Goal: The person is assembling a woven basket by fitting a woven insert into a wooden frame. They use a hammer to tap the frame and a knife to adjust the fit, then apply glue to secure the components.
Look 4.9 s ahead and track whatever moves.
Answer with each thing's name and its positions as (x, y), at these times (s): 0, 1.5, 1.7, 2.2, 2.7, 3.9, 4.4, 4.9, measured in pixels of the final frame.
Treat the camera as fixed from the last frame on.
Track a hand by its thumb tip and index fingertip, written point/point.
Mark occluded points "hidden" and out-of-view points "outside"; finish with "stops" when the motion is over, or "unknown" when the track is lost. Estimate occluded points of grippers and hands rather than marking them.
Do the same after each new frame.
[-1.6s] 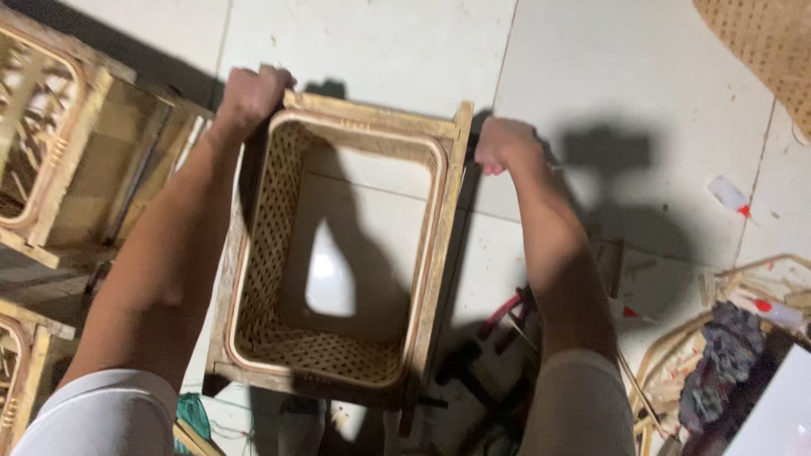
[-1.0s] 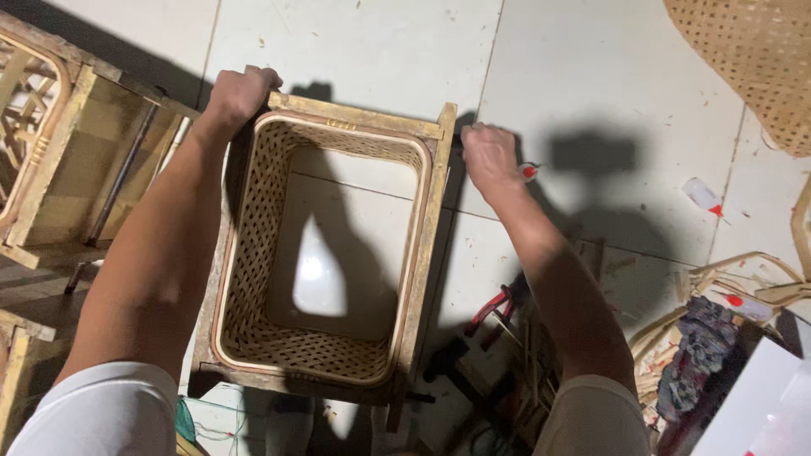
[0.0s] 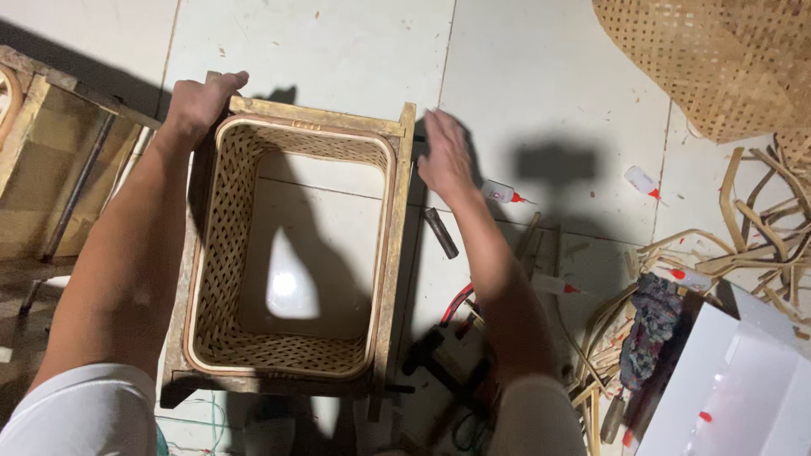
wooden frame with woven basket insert: (294, 248) (292, 247) (291, 248) (299, 241) (327, 249) (345, 220) (325, 215) (319, 215)
dark metal socket wrench tube: (440, 233) (440, 233) (440, 233) (440, 233) (440, 233) (440, 233) (440, 233) (485, 388)
small glue bottle with red cap: (502, 193) (490, 229) (496, 209) (505, 202) (516, 194) stops
left hand: (238, 81)/(235, 96) (233, 78)/(214, 105) (232, 70)/(203, 82) (221, 78)/(224, 106) (239, 91)/(246, 112) (279, 361)/(256, 336) (261, 365)/(252, 358) (256, 356)/(244, 366)
right hand: (426, 158)/(427, 126) (493, 236)/(493, 215) (495, 206)/(494, 200) (489, 157)/(490, 149) (434, 141)/(429, 125) (432, 370)/(438, 355) (448, 231)/(462, 209) (493, 375)/(491, 356)

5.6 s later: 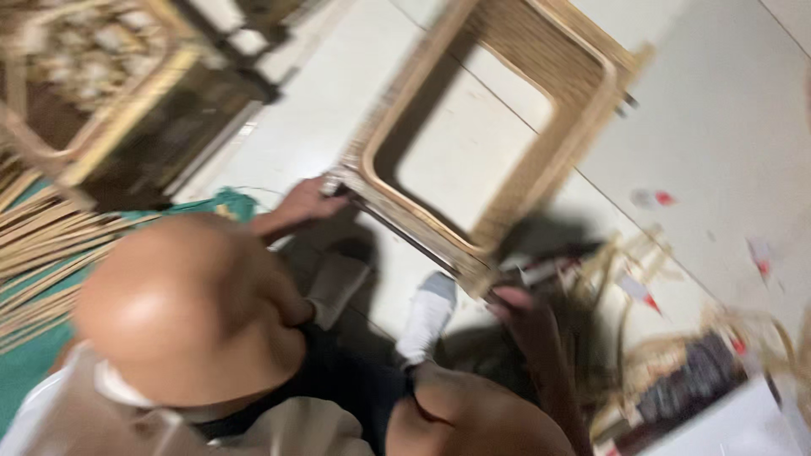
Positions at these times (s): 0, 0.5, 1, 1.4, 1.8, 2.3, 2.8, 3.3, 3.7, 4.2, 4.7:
dark metal socket wrench tube: hidden hidden hidden hidden hidden hidden (492, 290) (458, 315) stops
left hand: (336, 189)/(322, 163) (339, 191)/(334, 153) (345, 196)/(337, 165) (340, 195)/(332, 166) (345, 194)/(338, 170) (345, 198)/(335, 177) (346, 191)/(340, 164) (342, 200)/(334, 179) (344, 194)/(336, 176) (348, 198)/(339, 172) (353, 185)/(343, 151)
right hand: (492, 308)/(496, 293) (485, 279)/(486, 278) (449, 294)/(457, 292) (465, 298)/(483, 284) (471, 298)/(482, 290) (468, 301)/(486, 283) (472, 306)/(495, 300) (474, 301)/(472, 291) (476, 283)/(482, 275) (476, 254)/(478, 248) (487, 282)/(484, 277)

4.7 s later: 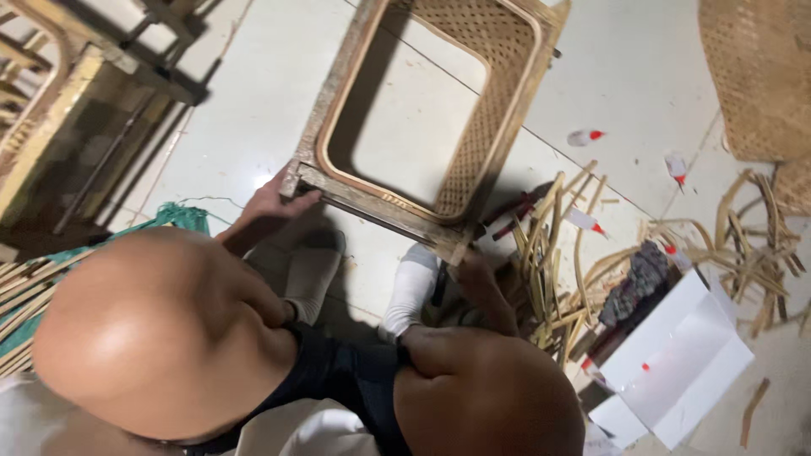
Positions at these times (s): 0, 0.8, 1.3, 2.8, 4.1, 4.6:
wooden frame with woven basket insert: (428, 99) (444, 107) (447, 105) (428, 96) (425, 84) (431, 82)
left hand: (317, 192)/(298, 158) (324, 198)/(307, 174) (328, 195)/(304, 174) (309, 193)/(298, 134) (323, 202)/(295, 126) (359, 190)/(348, 169)
right hand: (463, 257)/(458, 253) (470, 257)/(465, 253) (474, 261)/(478, 256) (458, 231)/(471, 215) (478, 239)/(501, 209) (421, 204)/(427, 199)

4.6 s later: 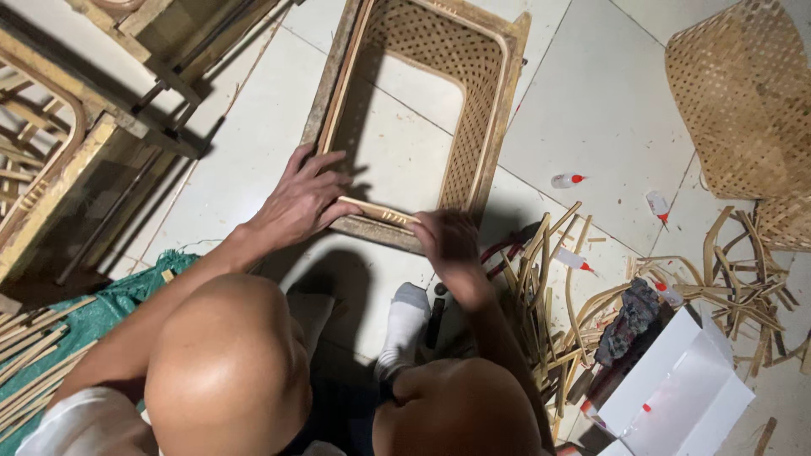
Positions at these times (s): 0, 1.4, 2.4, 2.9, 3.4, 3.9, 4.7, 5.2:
wooden frame with woven basket insert: (416, 114) (409, 116) (419, 106) (394, 132) (401, 127) (429, 67) (408, 123) (414, 133)
left hand: (354, 215)/(343, 196) (349, 211)/(331, 195) (343, 153)/(310, 108) outside/(355, 16) outside (269, 33)/(304, 55) (268, 236)/(246, 202) (331, 231)/(340, 200)
right hand: (413, 226)/(418, 221) (457, 202)/(480, 167) (479, 180)/(478, 173) (519, 86)/(490, 98) (554, 64)/(527, 69) (517, 164)/(522, 151) (463, 293)/(477, 279) (487, 283)/(489, 272)

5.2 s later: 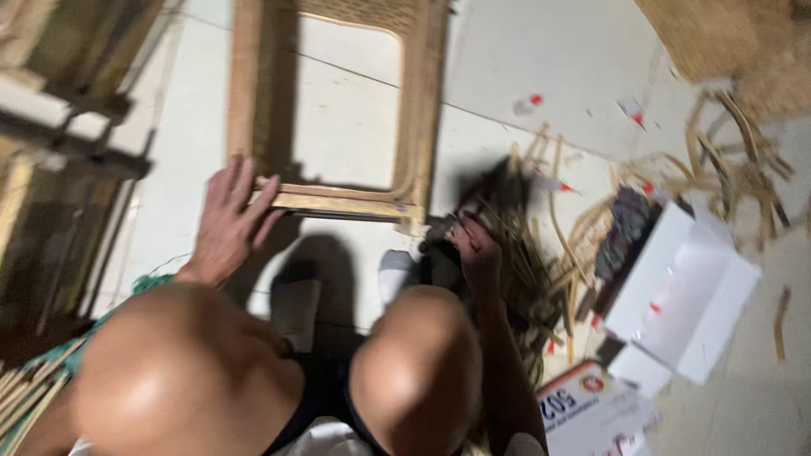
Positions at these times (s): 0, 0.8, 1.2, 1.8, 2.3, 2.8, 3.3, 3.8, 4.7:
knife with dark blade and wooden handle: hidden (495, 272) (495, 272) (530, 307) (446, 200) (447, 177) (448, 185) (441, 197) (470, 216)
left hand: (279, 211)/(277, 177) (297, 198)/(347, 182) (307, 205)/(361, 185) (312, 204)/(357, 184) (303, 203)/(355, 184) (310, 201)/(354, 181) (308, 200)/(357, 182) (347, 209)/(354, 172) (339, 189)/(330, 170)
right hand: (459, 230)/(461, 218) (489, 264)/(494, 257) (457, 295)/(465, 285) (529, 344)/(530, 330) (441, 213)/(456, 185) (446, 170)/(438, 179) (440, 168)/(434, 186) (448, 180)/(436, 198) (477, 240)/(475, 221)

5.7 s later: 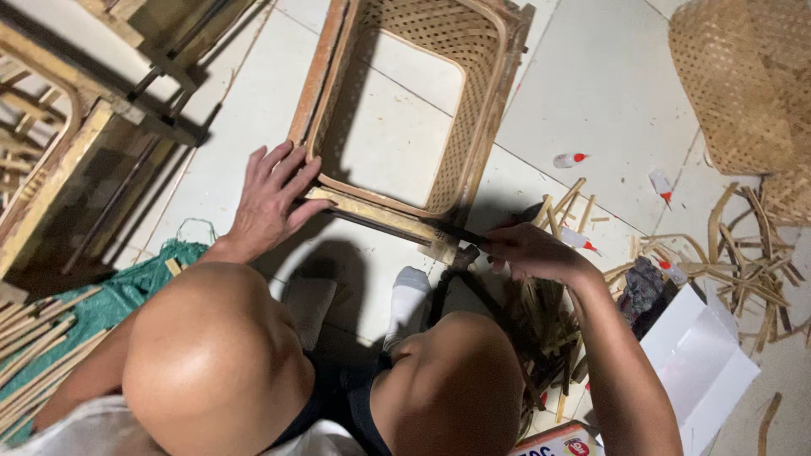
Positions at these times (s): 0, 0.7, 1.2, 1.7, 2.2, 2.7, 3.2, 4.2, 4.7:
wooden frame with woven basket insert: (405, 108) (407, 104) (404, 101) (407, 97) (398, 93) (398, 107) (405, 101) (401, 101) (404, 87)
knife with dark blade and wooden handle: (488, 242) (528, 58) outside outside (541, 138) (498, 173) (494, 172) (503, 176) (517, 157)
left hand: (328, 207)/(317, 161) (349, 208)/(335, 196) (355, 204)/(329, 195) (356, 202)/(331, 197) (353, 199)/(344, 188) (327, 148)/(307, 103) (311, 141)/(307, 79) (361, 205)/(341, 195) (366, 190)/(343, 181)
right hand: (485, 249)/(481, 250) (524, 59)/(522, 52) outside outside (532, 145)/(534, 139) (464, 171)/(487, 158) (459, 169)/(478, 133) (465, 158)/(479, 126) (468, 145)/(488, 115)

